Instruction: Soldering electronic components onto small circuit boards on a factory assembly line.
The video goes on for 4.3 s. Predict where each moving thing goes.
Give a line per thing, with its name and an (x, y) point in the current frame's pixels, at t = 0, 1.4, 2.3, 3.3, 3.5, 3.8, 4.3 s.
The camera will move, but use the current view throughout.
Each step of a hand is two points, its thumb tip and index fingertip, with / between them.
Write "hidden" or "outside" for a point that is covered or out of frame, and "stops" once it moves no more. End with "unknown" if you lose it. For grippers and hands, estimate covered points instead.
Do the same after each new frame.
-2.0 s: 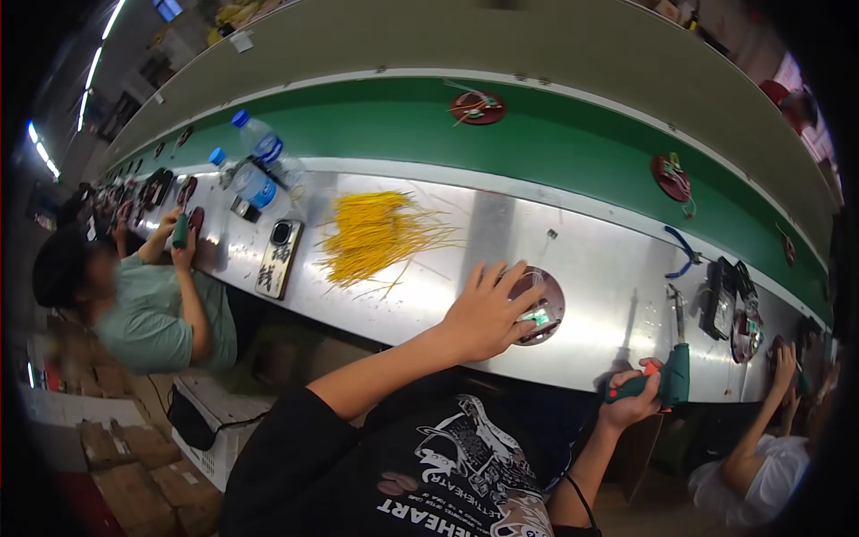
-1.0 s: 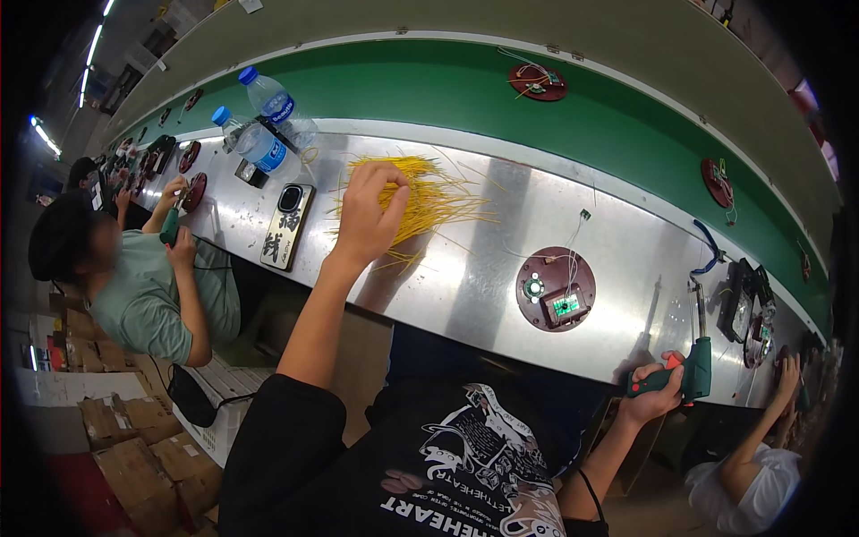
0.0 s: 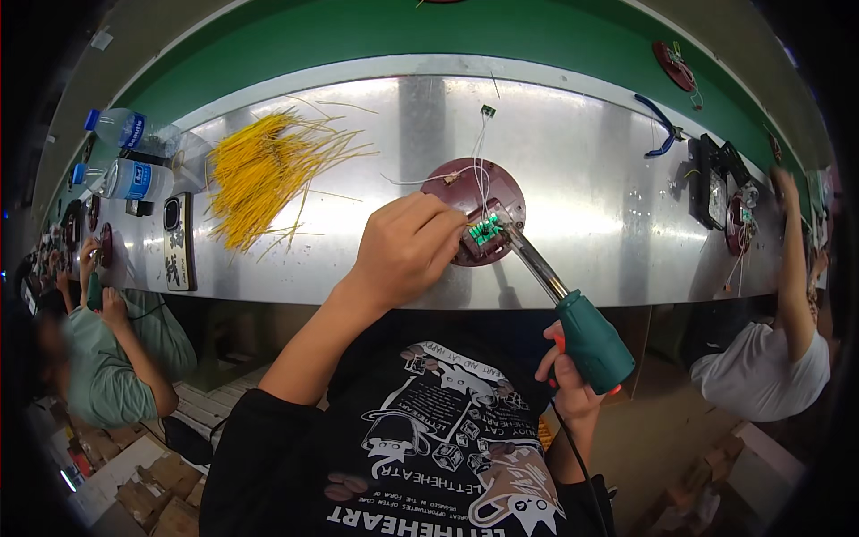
green soldering gun: (591, 341) (587, 331) (619, 330) (655, 258) (634, 334) (594, 341) (589, 336)
left hand: (452, 227)/(457, 219) (453, 235)/(462, 220) (450, 231)/(460, 220) (417, 214)/(422, 204) (438, 229)/(448, 220) (445, 233)/(455, 220) (447, 242)/(459, 223)
right hand: (557, 360)/(567, 315) (553, 356)/(560, 313) (585, 345)/(587, 301) (642, 264)/(617, 245) (606, 350)/(607, 294) (559, 362)/(562, 314) (554, 361)/(559, 315)

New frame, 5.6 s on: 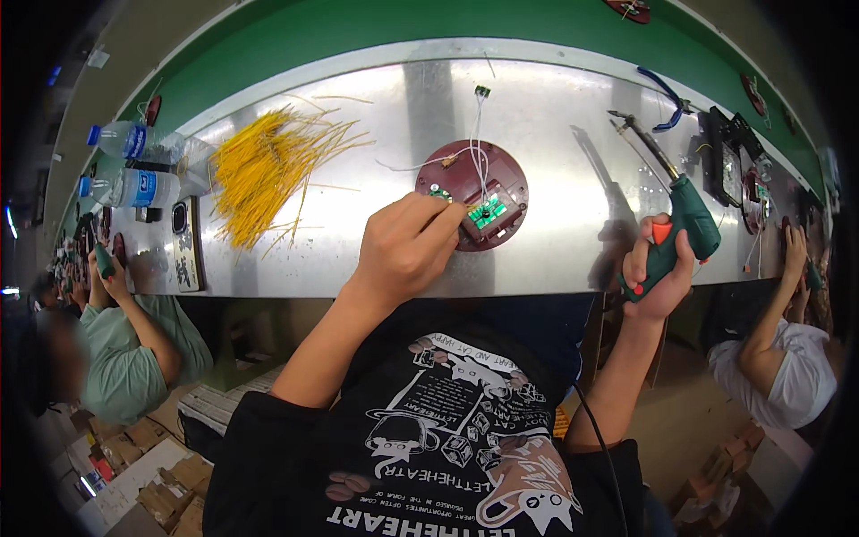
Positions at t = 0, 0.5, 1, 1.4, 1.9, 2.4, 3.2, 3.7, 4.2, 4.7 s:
green soldering gun: (691, 219) (682, 223) (692, 244) (705, 248) (700, 281) (709, 287) (701, 286) (709, 282) (700, 278) (687, 269)
maroon disc with circuit board: (472, 195) (525, 206) hidden hidden hidden hidden hidden hidden hidden hidden
left hand: (449, 226)/(462, 210) (466, 233)/(479, 192) (506, 93)/(485, 59) (380, 214)/(369, 206) (562, 257)/(571, 245) (600, 276)/(610, 266) (564, 266)/(574, 254) (535, 312)/(545, 300) (489, 290)/(497, 276) (427, 325)/(434, 303)
right hand: (685, 233)/(655, 221) (672, 232)/(645, 225) (674, 244)/(658, 228) (683, 250)/(660, 231) (680, 270)/(671, 245) (690, 282)/(681, 255) (679, 276)/(675, 257) (686, 271)/(677, 251) (676, 267)/(672, 248) (664, 256)/(663, 242)

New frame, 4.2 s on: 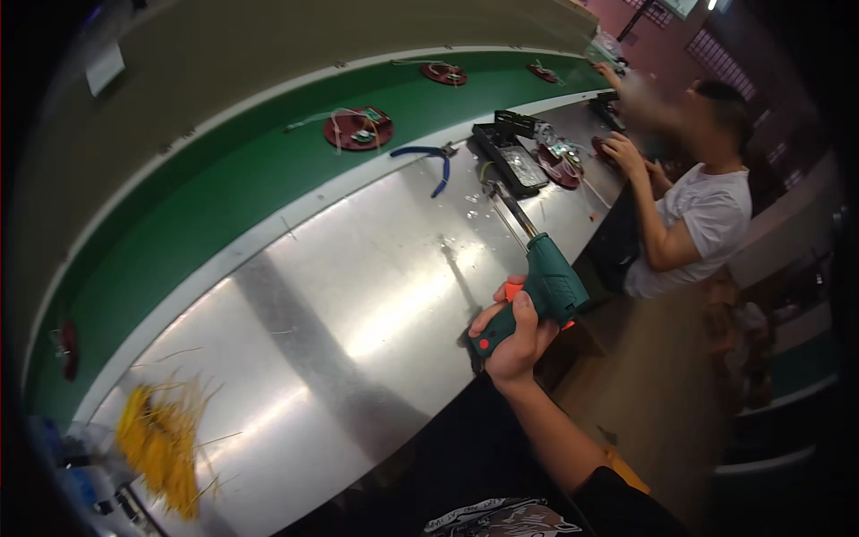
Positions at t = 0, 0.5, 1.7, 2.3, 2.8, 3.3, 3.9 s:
green soldering gun: (553, 278) (539, 279) (559, 301) (535, 278) (526, 278) (532, 289) (540, 288)
maroon disc with circuit board: hidden hidden (389, 207) (389, 209) (307, 232) (347, 154) (402, 152)
maroon disc with circuit board: hidden hidden hidden hidden (345, 251) (371, 176) (404, 201)
maroon disc with circuit board: hidden hidden (462, 222) (484, 218) stops
left hand: (413, 419)/(410, 404) (386, 489)/(376, 469) (377, 249)/(388, 202) (392, 230)/(390, 222) (296, 185)/(285, 191) (352, 141)/(340, 144) (387, 144)/(372, 146)
right hand: (525, 292)/(512, 280) (511, 291)/(502, 280) (533, 312)/(513, 290) (507, 289)/(493, 266) (497, 293)/(485, 263) (506, 299)/(489, 271) (511, 302)/(502, 279)

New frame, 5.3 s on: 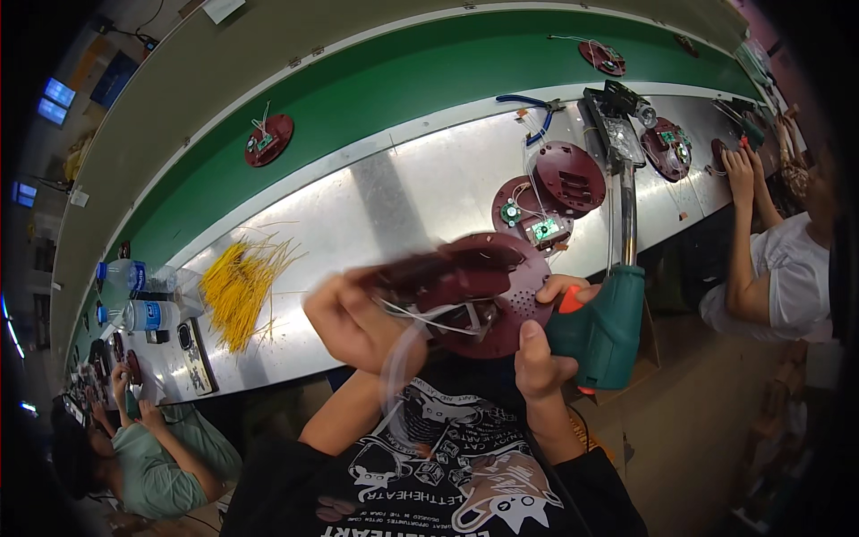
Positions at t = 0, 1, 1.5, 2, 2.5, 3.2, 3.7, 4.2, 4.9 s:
green soldering gun: (612, 326) (562, 242) (476, 271) (472, 260) (514, 262) (536, 262) (530, 290) (531, 288) (639, 294)
maroon disc with circuit board: (416, 282) (376, 264) (391, 287) (395, 307) (397, 316) (399, 315) (404, 317) (415, 301) (371, 223)
maroon disc with circuit board: (494, 295) (496, 207) stops
left hand: (362, 303)/(349, 278) (342, 260)/(339, 257) (391, 288)/(390, 278) (403, 293)/(399, 293) (401, 305)/(399, 300) (404, 313)/(402, 306) (415, 317)/(409, 312) (414, 302)/(412, 296) (334, 201)/(343, 202)
right hand: (526, 326)/(574, 287) (530, 256)/(550, 228) (432, 295)/(452, 252) (425, 290)/(427, 250) (435, 301)/(452, 269) (444, 305)/(474, 263) (444, 309)/(465, 286) (455, 293)/(473, 278) (580, 282)/(597, 273)

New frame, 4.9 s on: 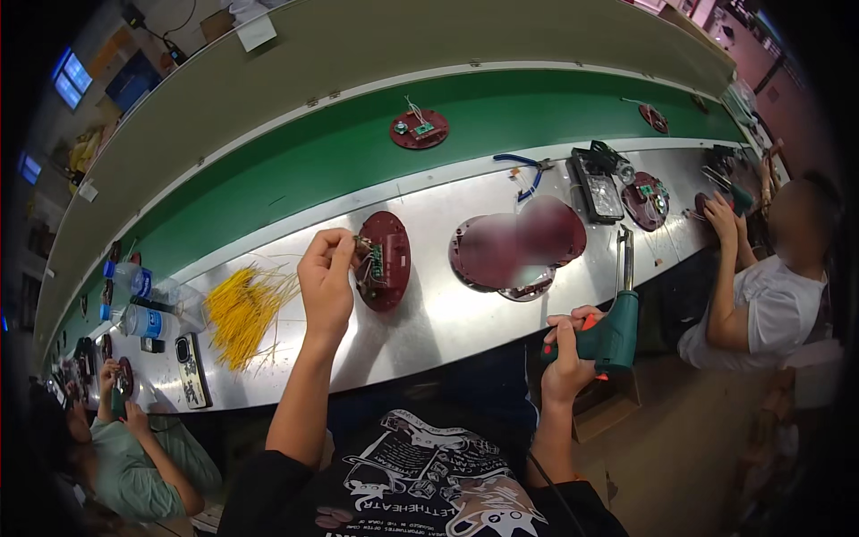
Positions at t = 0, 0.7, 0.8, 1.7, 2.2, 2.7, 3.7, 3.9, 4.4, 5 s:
green soldering gun: (616, 330) (630, 345) (627, 343) (617, 341) (611, 338) (577, 328) (568, 316) stops
maroon disc with circuit board: (383, 262) (503, 238) (501, 243) (405, 203) (406, 290) (408, 301) (410, 302) (405, 301) (407, 308) (407, 309)
maroon disc with circuit board: (493, 251) (493, 251) (493, 251) (466, 190) (518, 192) stops
left hand: (352, 239)/(359, 240) (500, 275)/(495, 237) (490, 283)/(487, 242) (407, 192)/(409, 202) (405, 320)/(397, 288) (405, 291)/(410, 279) (400, 291)/(405, 282) (398, 290)/(401, 283) (412, 284)/(412, 281) (411, 285)/(418, 282)
right hand: (563, 321)/(578, 314) (582, 332)/(596, 325) (582, 330)/(594, 324) (569, 331)/(583, 323) (561, 336)/(575, 319) (526, 340)/(542, 313) (521, 328)/(536, 303) stops

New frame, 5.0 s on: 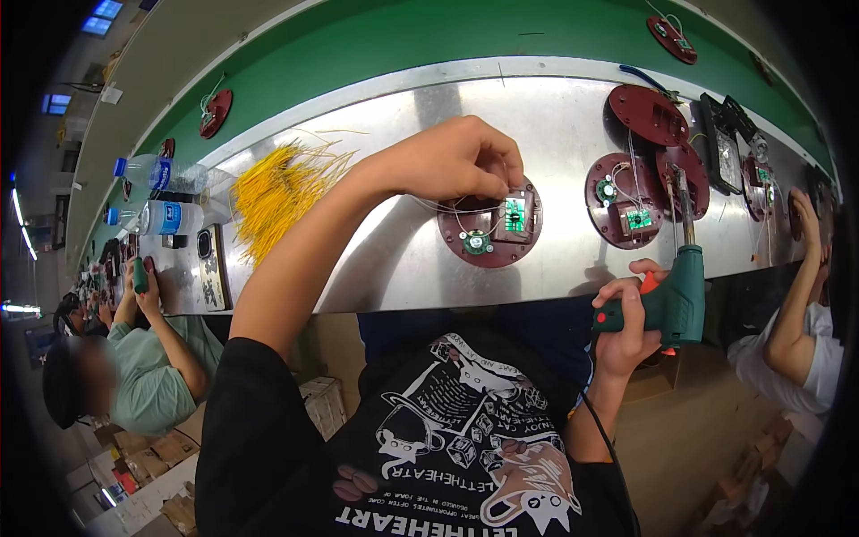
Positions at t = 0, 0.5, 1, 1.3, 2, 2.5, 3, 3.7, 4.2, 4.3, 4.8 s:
green soldering gun: (679, 293) (679, 294) (677, 283) (675, 281) (668, 276) (669, 281) (671, 286) (677, 311) (683, 315) (686, 318) (691, 320)
maroon disc with circuit board: (490, 220) (490, 213) (489, 214) (490, 213) (490, 213) (489, 214) (492, 216) (495, 215) (494, 217) (497, 217) (510, 220)
left hand: (502, 191)/(510, 189) (475, 183)/(499, 180) (485, 201)/(501, 186) (483, 204)/(503, 185) (480, 196)/(500, 183) (483, 196)/(507, 180) (490, 210)/(511, 184) (483, 214)/(500, 192) (490, 219)/(494, 196) (489, 214)/(492, 191) (507, 231)/(512, 190)

